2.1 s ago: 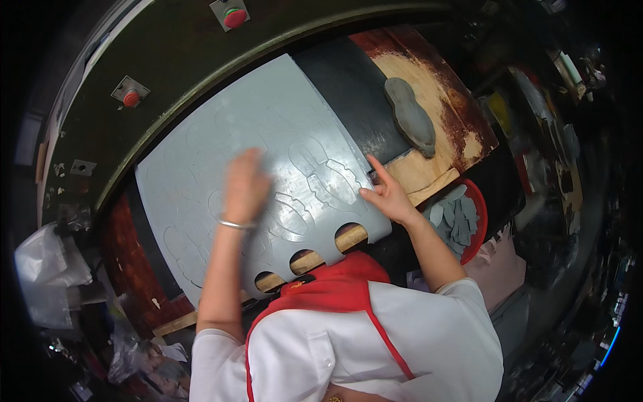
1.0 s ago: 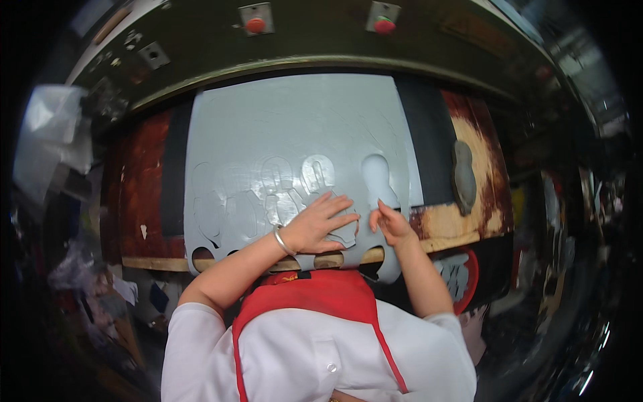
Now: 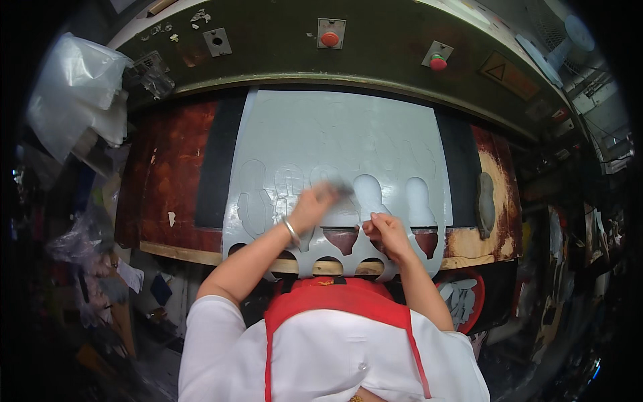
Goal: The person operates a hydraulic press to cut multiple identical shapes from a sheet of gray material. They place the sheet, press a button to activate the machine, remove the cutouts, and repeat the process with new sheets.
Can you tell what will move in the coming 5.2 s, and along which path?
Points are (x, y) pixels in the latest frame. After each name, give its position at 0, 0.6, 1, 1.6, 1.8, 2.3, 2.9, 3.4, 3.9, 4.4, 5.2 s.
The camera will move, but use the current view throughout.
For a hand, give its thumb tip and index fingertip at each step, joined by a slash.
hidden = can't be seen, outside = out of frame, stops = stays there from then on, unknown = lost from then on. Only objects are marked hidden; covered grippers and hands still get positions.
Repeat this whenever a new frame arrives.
gray material sheet: (337, 171) (337, 171) (324, 171) (333, 179) (342, 182) (356, 171) (355, 169) (345, 178) (335, 174) stops
stack of gray cutouts: (337, 196) (296, 216) (237, 147) (238, 205) (214, 139) (409, 192) (403, 212) (371, 205) (301, 144) (372, 200) (344, 167)
left hand: (339, 194)/(336, 189) (293, 236)/(311, 226) (232, 157)/(238, 145) (233, 205)/(239, 196) (192, 128)/(201, 115) (417, 206)/(437, 204) (407, 231)/(430, 220) (373, 218)/(400, 207) (344, 148)/(356, 137) (382, 208)/(384, 189) (344, 173)/(339, 155)
right hand: (373, 211)/(369, 231) (340, 212)/(337, 239) (288, 254)/(295, 251) (273, 296)/(277, 295) (295, 284)/(298, 280) (431, 240)/(433, 236) (433, 235)/(423, 231) (395, 254)/(397, 248) (405, 244)/(404, 249) (404, 233)/(403, 236) (372, 224)/(370, 224)

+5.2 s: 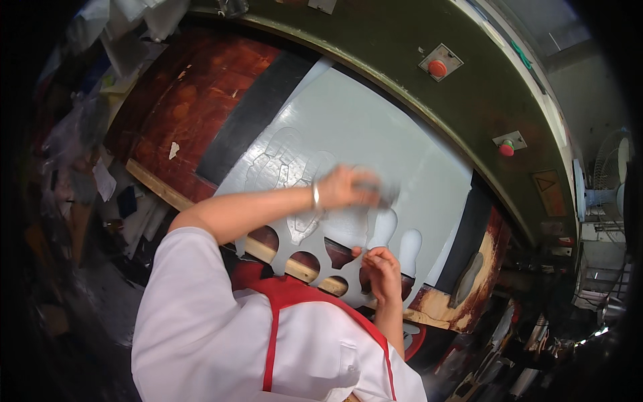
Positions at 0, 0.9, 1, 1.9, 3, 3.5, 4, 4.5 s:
stack of gray cutouts: (374, 191) (328, 171) (312, 199) (268, 179) (371, 197) (367, 236) (461, 327) (363, 370)
left hand: (378, 205)/(381, 183) (323, 182)/(343, 164) (295, 233)/(318, 230) (233, 219)/(259, 202) (386, 222)/(393, 191) (419, 229)/(421, 210) (454, 296)/(451, 287) (460, 294)/(452, 298)
right hand: (372, 257)/(370, 256) (316, 245)/(314, 246) (322, 246)/(318, 249) (279, 226)/(280, 231) (398, 238)/(411, 233) (440, 283)/(413, 264) (459, 352)/(452, 338) (375, 397)/(385, 391)

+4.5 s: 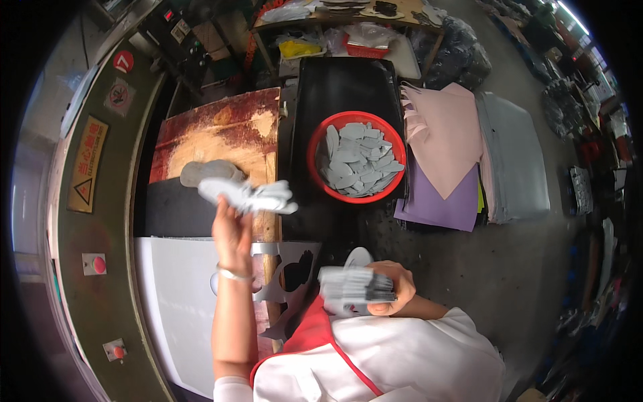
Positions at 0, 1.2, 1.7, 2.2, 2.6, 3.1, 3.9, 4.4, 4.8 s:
gray material sheet: (206, 307) (222, 325) (221, 346) (219, 344) (224, 343) (217, 340) (217, 340) (190, 337) (205, 320)
sole-shaped cutting die: (211, 173) (211, 173) (211, 173) (195, 231) (188, 278) (185, 330) (206, 377) stops
stack of gray cutouts: (357, 285) outside outside stops
wooden sliding press table with mats: (206, 256) (206, 256) (206, 256) (206, 256) (206, 256) (206, 256) (206, 256) (212, 330) (231, 313)
left hand: (219, 196)/(231, 198) outside outside (224, 376)/(221, 374) (226, 379)/(226, 373) (229, 390)/(222, 388) outside (223, 396)/(226, 395) (217, 395)/(221, 394)
right hand: (362, 317)/(364, 279) (247, 241)/(239, 231) (236, 202)/(230, 191) (237, 180)/(225, 155) (214, 187)/(197, 160) (210, 334)/(187, 315) (187, 336)/(168, 313) (104, 267)/(95, 231) (171, 231)/(173, 218)

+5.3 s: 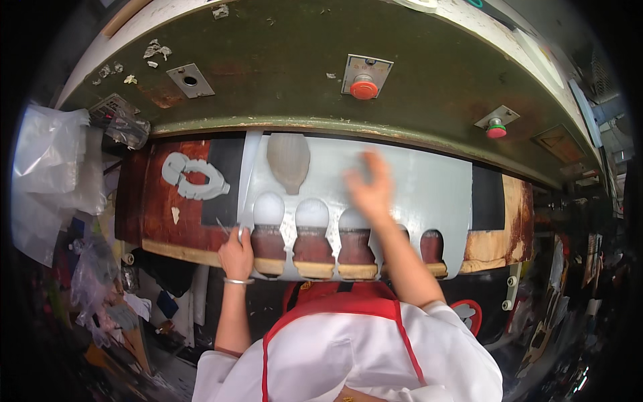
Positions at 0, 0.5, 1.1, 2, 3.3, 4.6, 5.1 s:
gray material sheet: (352, 196) (352, 223) (353, 198) (353, 174) (355, 202) (356, 192) (348, 177)
sole-shaped cutting die: (288, 159) (321, 190) (340, 145) (340, 145) (340, 145) (340, 145) (395, 122)
wooden sliding press table with mats: (337, 201) (326, 218) (335, 194) (352, 174) (347, 204) (375, 198) (348, 177)
left hand: (245, 231)/(241, 233) (248, 275)/(244, 280) (243, 218)/(242, 226) (244, 187)/(242, 193) (239, 228)/(240, 235) (224, 206)/(226, 209) (231, 225)/(227, 230)
right hand: (349, 174)/(365, 155) (319, 235)/(340, 191) (491, 130)/(519, 141) (463, 206)/(466, 201) (405, 162)/(442, 146) (409, 172)/(427, 161) (389, 164)/(409, 158)

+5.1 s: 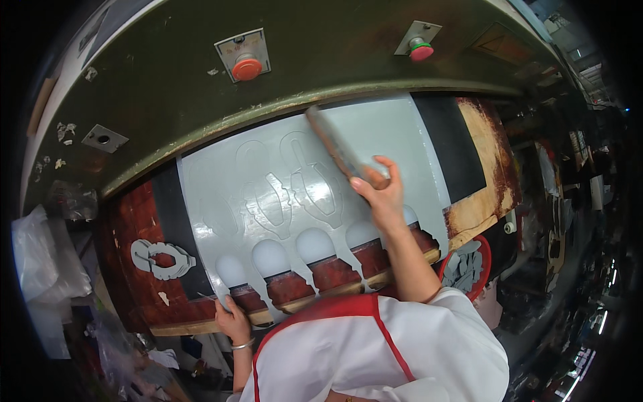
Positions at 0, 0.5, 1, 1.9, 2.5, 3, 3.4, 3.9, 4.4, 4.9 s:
gray material sheet: (311, 201) (313, 214) (326, 244) (325, 226) (333, 227) (299, 217) (326, 189) (341, 216) (318, 232) (405, 284)
sole-shaped cutting die: (338, 148) (359, 165) (365, 171) (375, 182) (427, 173) (422, 171) (418, 169) (413, 167) (419, 215) (495, 219)
wooden sliding press table with mats: (311, 206) (315, 212) (328, 246) (330, 218) (332, 222) (314, 211) (345, 166) (357, 168) (332, 226) (332, 226)
left hand: (227, 296)/(226, 298) (223, 294)/(222, 295) (216, 307)/(223, 313) (245, 322)/(240, 323) (255, 330)/(251, 331) (200, 271)/(206, 277) (196, 267)/(200, 268) (223, 306)/(227, 299) (246, 341)/(226, 338) (458, 281)/(468, 250)
right hand: (348, 189)/(369, 162) (380, 153)/(420, 123) (435, 133)/(477, 117) (374, 216)/(407, 186) (427, 207)/(457, 177) (428, 96)/(480, 88) (424, 151)/(443, 141) (444, 206)/(443, 209) (417, 248)/(440, 213) (487, 238)/(508, 219)

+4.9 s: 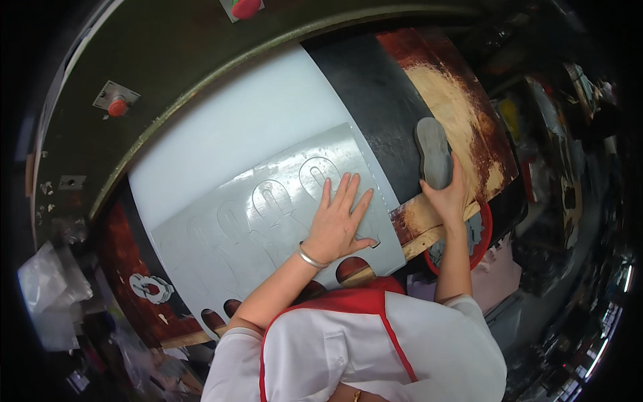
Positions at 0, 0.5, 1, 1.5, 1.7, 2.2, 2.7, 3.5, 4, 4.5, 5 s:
gray material sheet: (276, 226) (274, 227) (269, 246) (269, 246) (273, 251) (273, 246) (273, 246) (273, 246) (256, 278) (250, 294) (279, 250)
sole-shaped cutting die: (434, 153) (446, 164) stops
stack of gray cutouts: (334, 201) (239, 181) (285, 232) (266, 218) (173, 231) (261, 266) (270, 264) (237, 280) (131, 293) (211, 290) (150, 332)
left hand: (370, 230)/(371, 188) (225, 198)/(198, 157) (311, 275)/(315, 239) (265, 220)/(267, 218) (162, 243)/(162, 222) (248, 278)/(265, 269) (279, 291)/(289, 274) (244, 308)/(250, 296) (141, 308)/(131, 302) (220, 315)/(221, 303) (155, 341)/(148, 339)
right hand: (424, 177)/(451, 149) (357, 241)/(363, 231) (336, 223)/(347, 255) (345, 230)/(349, 242) (328, 267)/(336, 259) (297, 255)/(311, 283) (308, 244)/(318, 274) (263, 266)/(277, 292) (253, 321)/(257, 314) (235, 311)/(242, 314) (364, 235)/(364, 228)

